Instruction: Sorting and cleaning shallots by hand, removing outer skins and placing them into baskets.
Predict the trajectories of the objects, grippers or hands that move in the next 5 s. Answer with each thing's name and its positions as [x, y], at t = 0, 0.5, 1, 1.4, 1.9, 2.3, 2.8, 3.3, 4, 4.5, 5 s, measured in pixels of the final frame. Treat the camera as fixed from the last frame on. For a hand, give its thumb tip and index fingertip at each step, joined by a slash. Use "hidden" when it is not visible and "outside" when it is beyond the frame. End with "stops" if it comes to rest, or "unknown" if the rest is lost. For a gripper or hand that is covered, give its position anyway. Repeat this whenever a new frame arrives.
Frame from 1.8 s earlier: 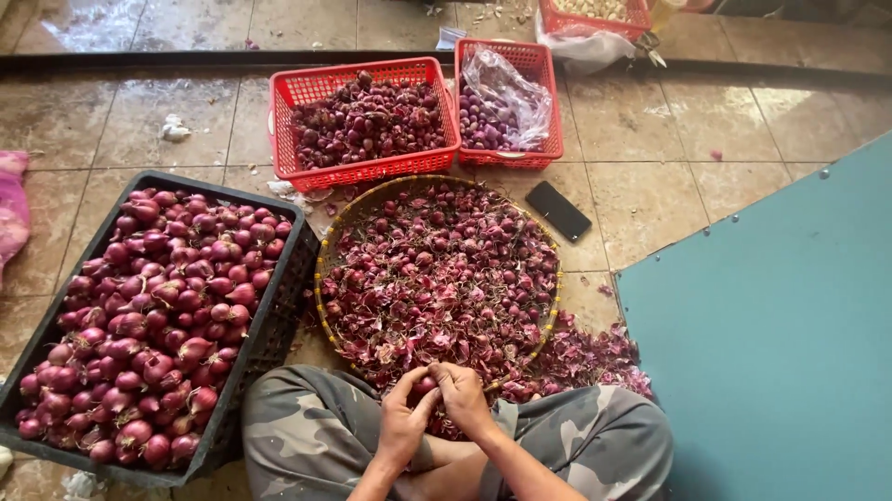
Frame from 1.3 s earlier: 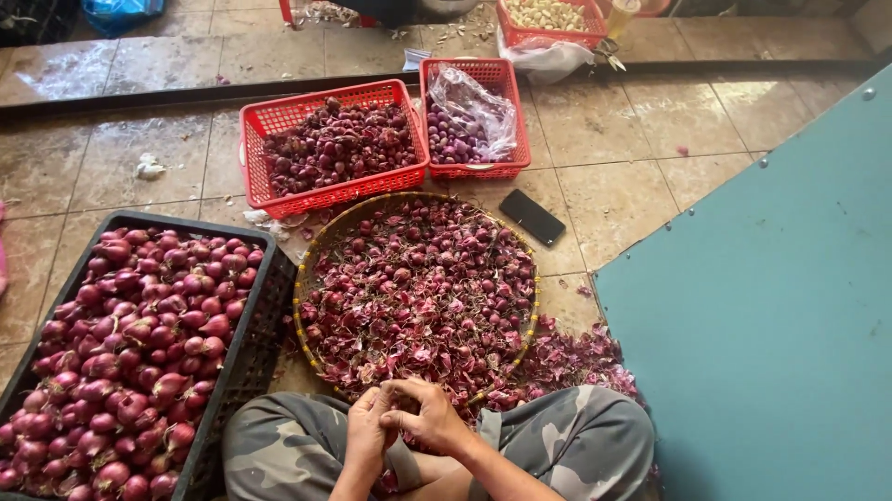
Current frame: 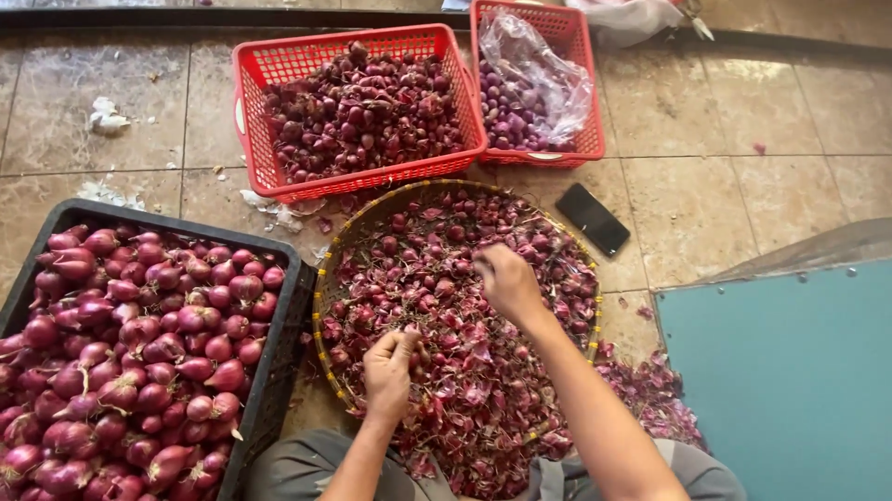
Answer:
small red shallot: hidden hidden hidden hidden [491, 274] [449, 323] [440, 347] [433, 346] [418, 342] [403, 337] [420, 338]
round red shallot: hidden hidden hidden hidden hidden hidden hidden hidden [481, 281] [466, 274] [435, 325]
left hand: [409, 333]/[420, 351] [404, 329]/[411, 342] [419, 338]/[425, 328] [430, 343]/[436, 335] [425, 352]/[428, 340] [442, 340]/[442, 327] [432, 340]/[441, 334] [435, 347]/[432, 327] [440, 340]/[433, 335] [422, 334]/[421, 328] [435, 336]/[437, 323]
right hand: [480, 262]/[475, 260] [479, 223]/[474, 220] [443, 303]/[436, 290] [439, 331]/[436, 341] [492, 280]/[491, 264] [457, 323]/[467, 314] [449, 318]/[449, 329] [459, 306]/[460, 309] [466, 282]/[468, 282] [453, 272]/[459, 277] [443, 324]/[438, 325]

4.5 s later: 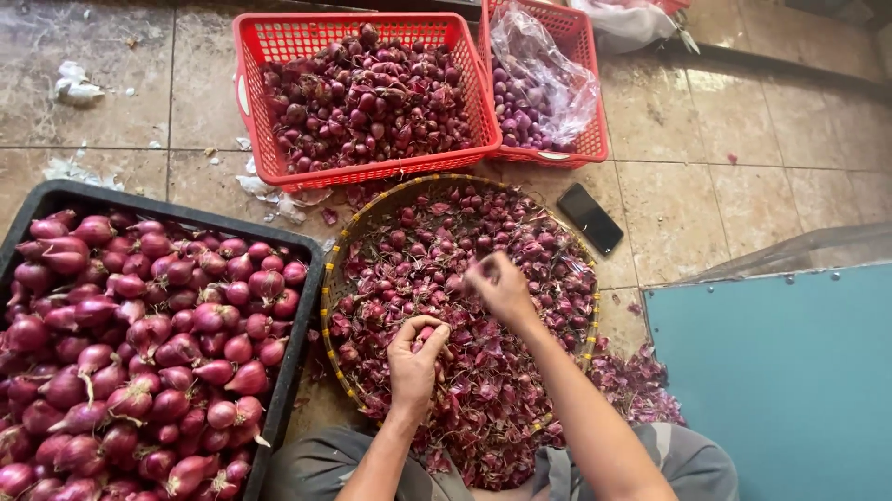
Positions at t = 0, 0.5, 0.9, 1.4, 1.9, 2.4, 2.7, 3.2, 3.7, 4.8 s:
round red shallot: [482, 271] [457, 322] [460, 325] [460, 327] [465, 321] [459, 336] [460, 335] [471, 347] [471, 338] [471, 337]
left hand: [444, 332]/[443, 325] [457, 333]/[457, 320] [466, 339]/[456, 316] [463, 341]/[455, 321] [472, 352]/[465, 330] [473, 352]/[465, 321] [470, 351]/[464, 319] [480, 358]/[482, 338] [464, 349]/[462, 329] [459, 347]/[458, 331]
right hand: [470, 270]/[474, 274] [466, 322]/[463, 323] [469, 311]/[465, 311] [472, 307]/[474, 300] [488, 322]/[472, 306] [468, 342]/[460, 313] [472, 347]/[462, 314] [482, 335]/[475, 341] [484, 355]/[479, 322] [488, 349]/[483, 329]

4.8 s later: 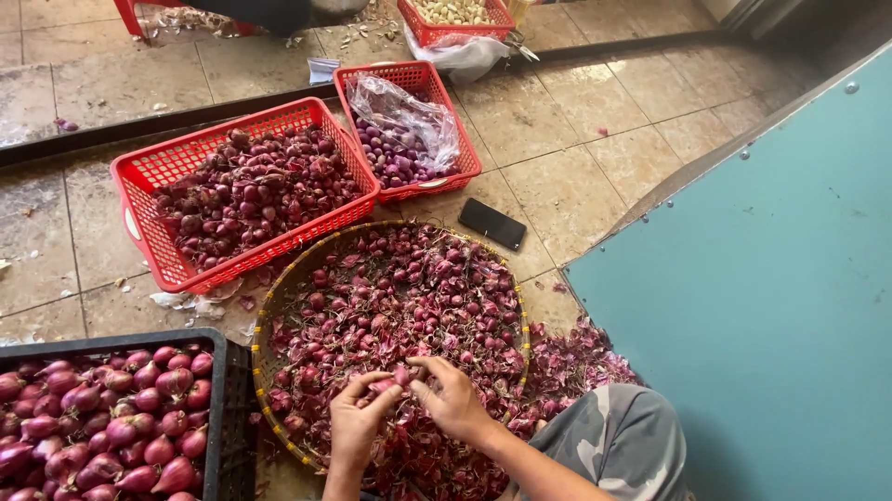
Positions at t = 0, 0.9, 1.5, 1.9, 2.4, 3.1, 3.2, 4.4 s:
round red shallot: [400, 377] [395, 386] [387, 384] [393, 381] [366, 373] [334, 424] [283, 474] hidden
left hand: [394, 391]/[390, 376] [411, 399]/[401, 373] [404, 396]/[394, 369] [400, 394]/[392, 365] [369, 378]/[364, 356] [326, 444]/[330, 402] [284, 497]/[280, 452] outside
right hand: [417, 383]/[407, 365] [412, 384]/[405, 384] [407, 399]/[407, 397] [406, 408]/[414, 416] [411, 480]/[426, 486] [430, 411]/[416, 417] [399, 417]/[387, 423] [388, 279]/[386, 267]

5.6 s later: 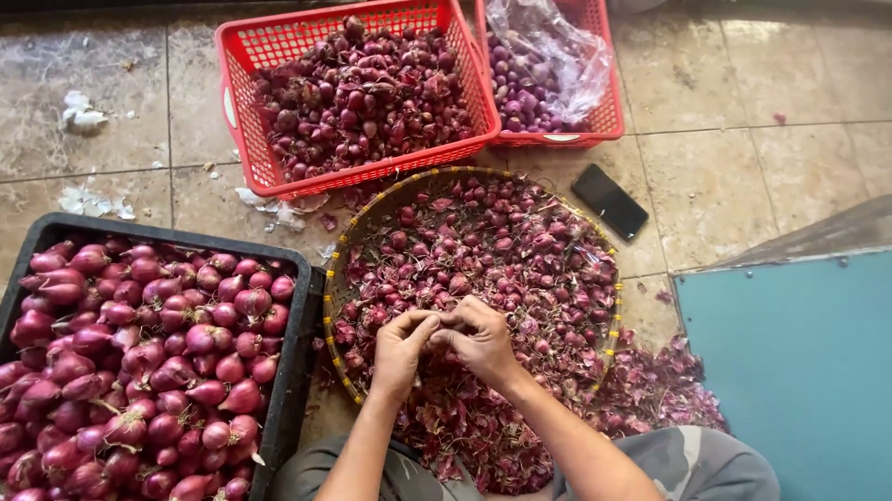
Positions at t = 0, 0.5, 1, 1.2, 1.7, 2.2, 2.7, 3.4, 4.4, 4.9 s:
small red shallot: [438, 328] [448, 326] [434, 322] [449, 321] [434, 334] [416, 333] [432, 327] [425, 339] hidden hidden
small purple shallot: hidden hidden hidden hidden hidden hidden hidden hidden [402, 237] [424, 322]
left hand: [434, 317]/[440, 314] [440, 319]/[443, 311] [428, 317]/[433, 299] [446, 325]/[445, 307] [428, 319]/[430, 308] [413, 319]/[412, 313] [448, 320]/[436, 307] [429, 319]/[427, 327] [355, 302]/[361, 305] [424, 315]/[433, 310]
right hand: [431, 332]/[436, 322] [450, 299]/[452, 305] [439, 325]/[434, 320] [455, 315]/[450, 321] [445, 327]/[437, 306] [421, 348]/[416, 318] [443, 339]/[428, 319] [427, 344]/[435, 376] [399, 251]/[400, 230] [415, 328]/[412, 322]

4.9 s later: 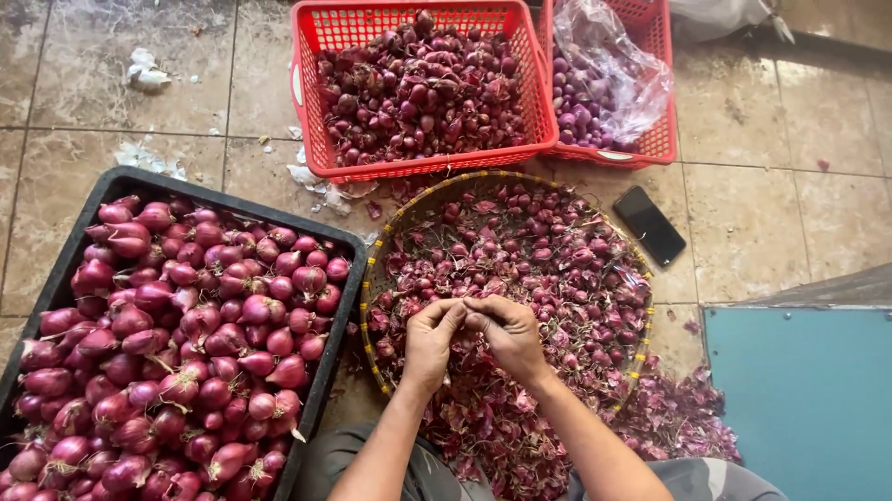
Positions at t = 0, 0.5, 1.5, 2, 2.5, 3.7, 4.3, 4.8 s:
red shallot with dry stem: hidden hidden hidden hidden hidden [458, 300] [442, 312] [443, 310]
left hand: [464, 306]/[472, 302] [453, 302]/[462, 292] [467, 311]/[465, 293] [457, 312]/[465, 294] [472, 318]/[469, 305] [463, 308]/[458, 294] [450, 305]/[447, 295] [459, 311]/[449, 297]
right hand: [457, 317]/[455, 310] [466, 308]/[460, 296] [475, 316]/[475, 316] [514, 287]/[516, 266] [483, 294]/[477, 313] [467, 290]/[453, 287] [481, 285]/[476, 290] [519, 257]/[524, 249]

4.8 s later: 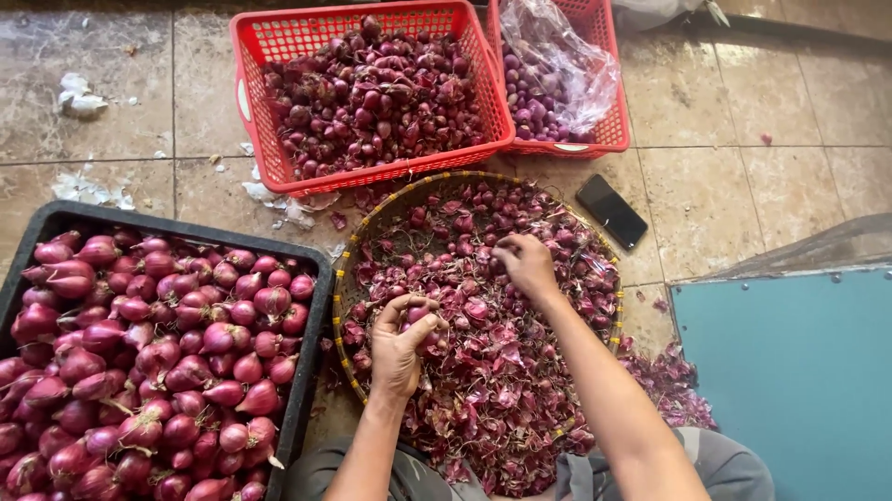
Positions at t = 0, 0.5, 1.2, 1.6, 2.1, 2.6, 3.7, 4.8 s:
small red shallot: [500, 256] [467, 308] [443, 327] hidden hidden hidden hidden hidden
round red shallot: hidden hidden hidden hidden [502, 281] [455, 311] [445, 326] [454, 317]
left hand: [433, 315]/[422, 301] [469, 329]/[456, 300] [460, 330]/[451, 310] [450, 327]/[435, 324] [455, 327]/[443, 324] [459, 323]/[451, 304] [471, 344]/[456, 309] [465, 333]/[454, 304]
right hand: [490, 255]/[494, 247] [461, 300]/[441, 308] [448, 302]/[442, 325] [501, 228]/[505, 217] [501, 261]/[493, 262] [468, 300]/[450, 296] [456, 311]/[445, 310] [465, 309]/[457, 308]

